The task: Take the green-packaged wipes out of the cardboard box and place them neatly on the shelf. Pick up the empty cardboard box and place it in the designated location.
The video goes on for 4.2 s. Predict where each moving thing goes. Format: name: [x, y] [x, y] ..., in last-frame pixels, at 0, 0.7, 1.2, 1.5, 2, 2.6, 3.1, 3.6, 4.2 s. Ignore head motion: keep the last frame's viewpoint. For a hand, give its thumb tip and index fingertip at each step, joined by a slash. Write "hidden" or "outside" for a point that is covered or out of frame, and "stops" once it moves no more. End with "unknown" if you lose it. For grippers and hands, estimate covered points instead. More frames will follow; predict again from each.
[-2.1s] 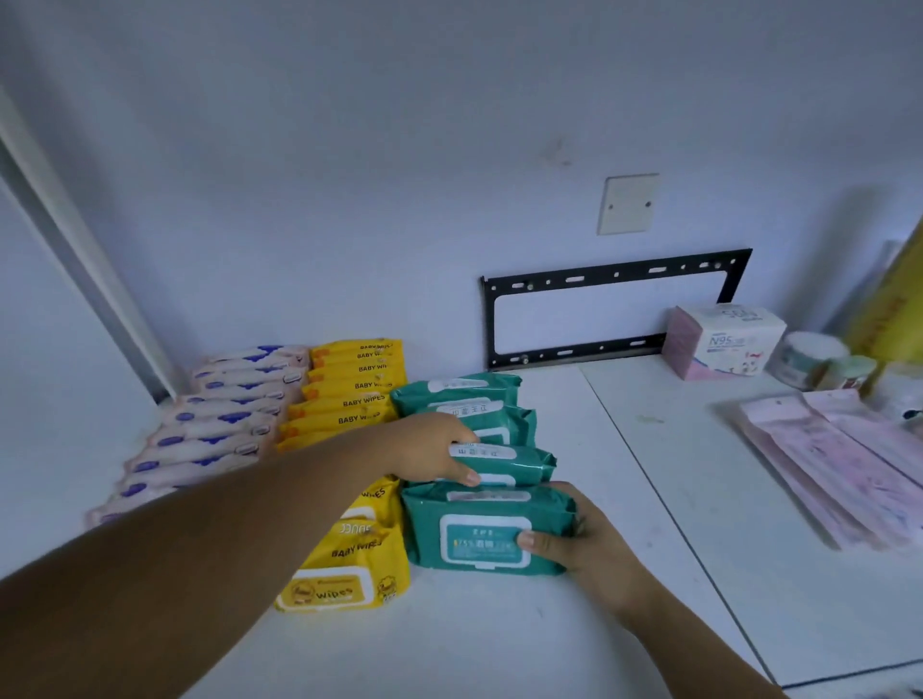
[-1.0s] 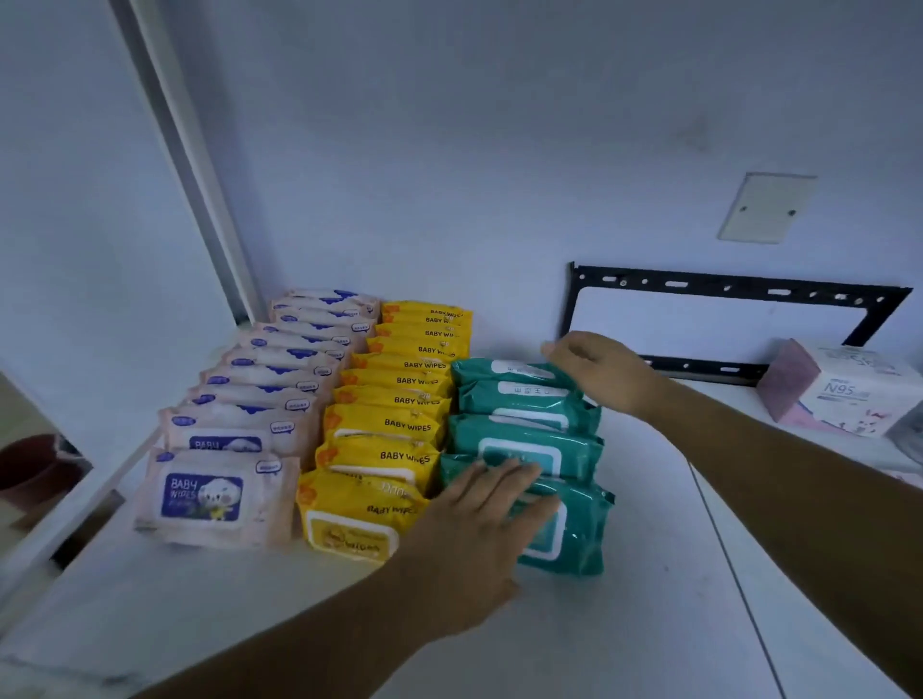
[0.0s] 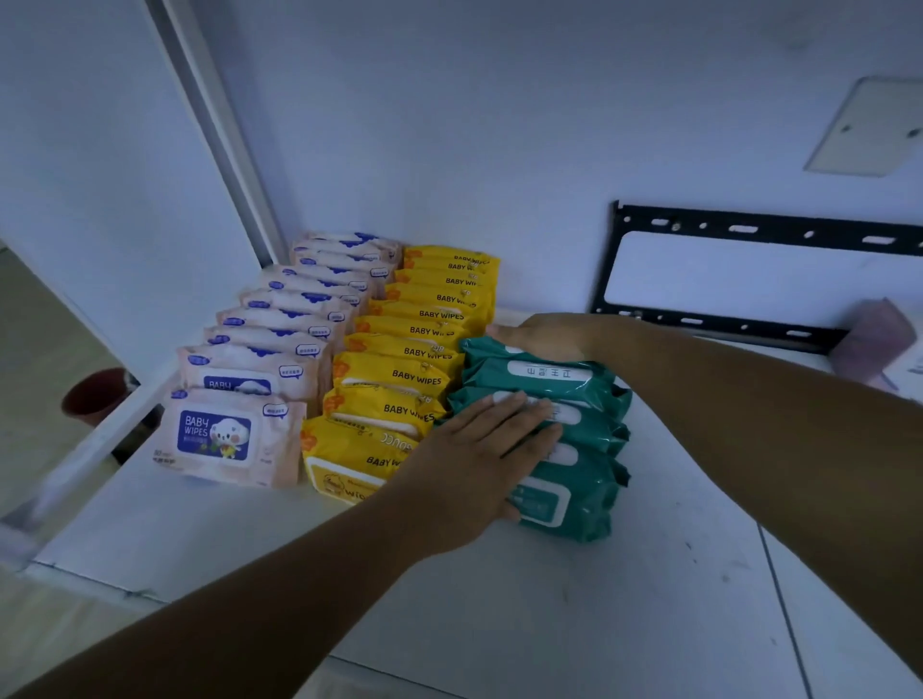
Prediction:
green wipes pack: [551, 489] [519, 490] [507, 480] [496, 481] [508, 496] stops
green wipes pack: [555, 421] [526, 427] [497, 415] [486, 413] [531, 431] stops
green wipes pack: [548, 382] [508, 379] [534, 378] [534, 379] [539, 386] stops
green wipes pack: [522, 355] [507, 346] [541, 352] stops
left hand: [520, 513]/[548, 420] [382, 525]/[394, 417] [374, 481]/[399, 372] [382, 469]/[390, 358] [227, 468]/[254, 349] [232, 438]/[251, 348] [236, 439]/[248, 357] [279, 433]/[305, 380] outside
right hand: [493, 328]/[517, 360] [474, 376]/[494, 334] [492, 501]/[487, 378] [489, 505]/[488, 382] [343, 489]/[373, 369] [358, 470]/[355, 368] [355, 470]/[357, 367] [385, 472]/[420, 394] outside

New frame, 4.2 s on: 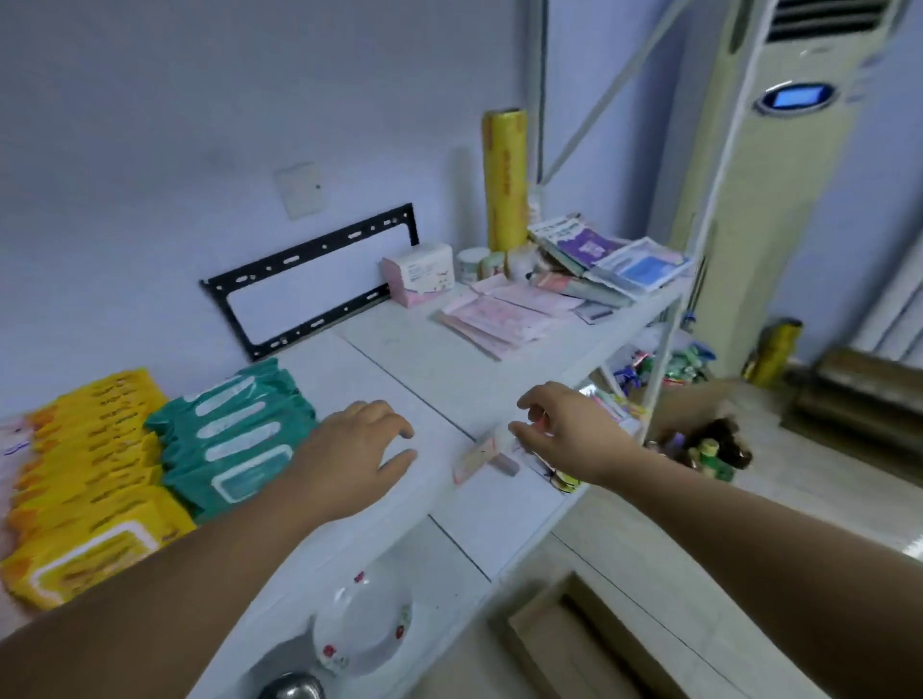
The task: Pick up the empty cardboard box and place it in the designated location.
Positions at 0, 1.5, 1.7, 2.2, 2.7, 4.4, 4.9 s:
open cardboard box: [591, 646] [591, 646] [591, 646] [597, 675] [640, 680] hidden outside
left hand: [413, 451]/[408, 437] [566, 607]/[559, 600] [561, 619]/[548, 601] [534, 612]/[528, 609] [558, 611]/[552, 612] unknown
right hand: [512, 424]/[520, 408] outside outside outside outside unknown

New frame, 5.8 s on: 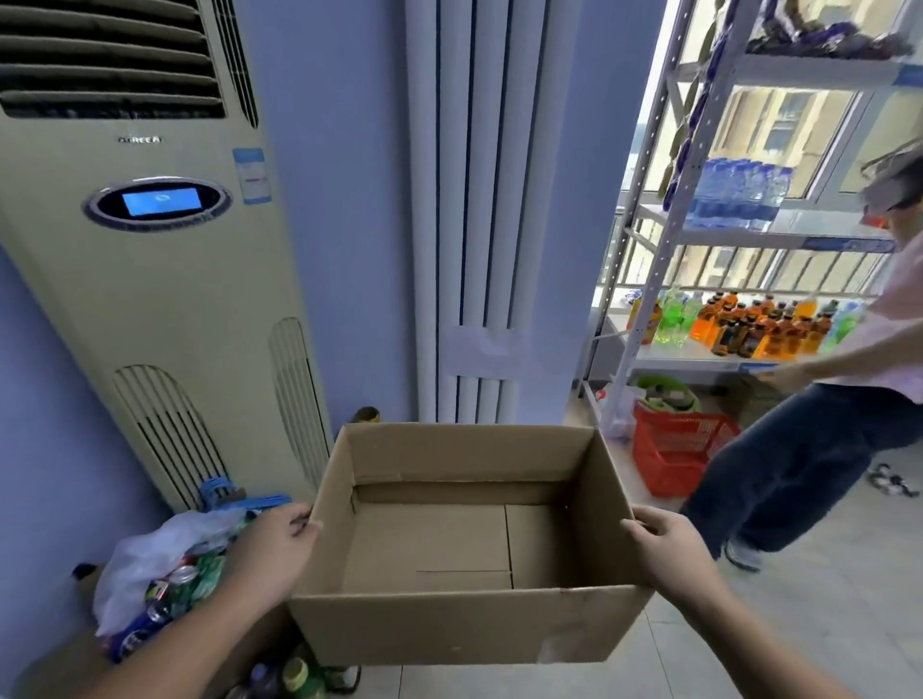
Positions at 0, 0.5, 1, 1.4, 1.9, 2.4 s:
open cardboard box: [470, 540] [463, 433] [476, 387] [480, 381] [473, 401] [472, 411]
left hand: [316, 522]/[327, 520] [363, 424]/[362, 422] [398, 382]/[402, 385] [410, 381]/[408, 381] [413, 401]/[412, 400] [418, 409]/[415, 408]
right hand: [623, 525]/[607, 521] [572, 429]/[560, 427] [558, 395]/[548, 385] [548, 384]/[539, 373] [533, 408]/[527, 399] [530, 420]/[524, 412]

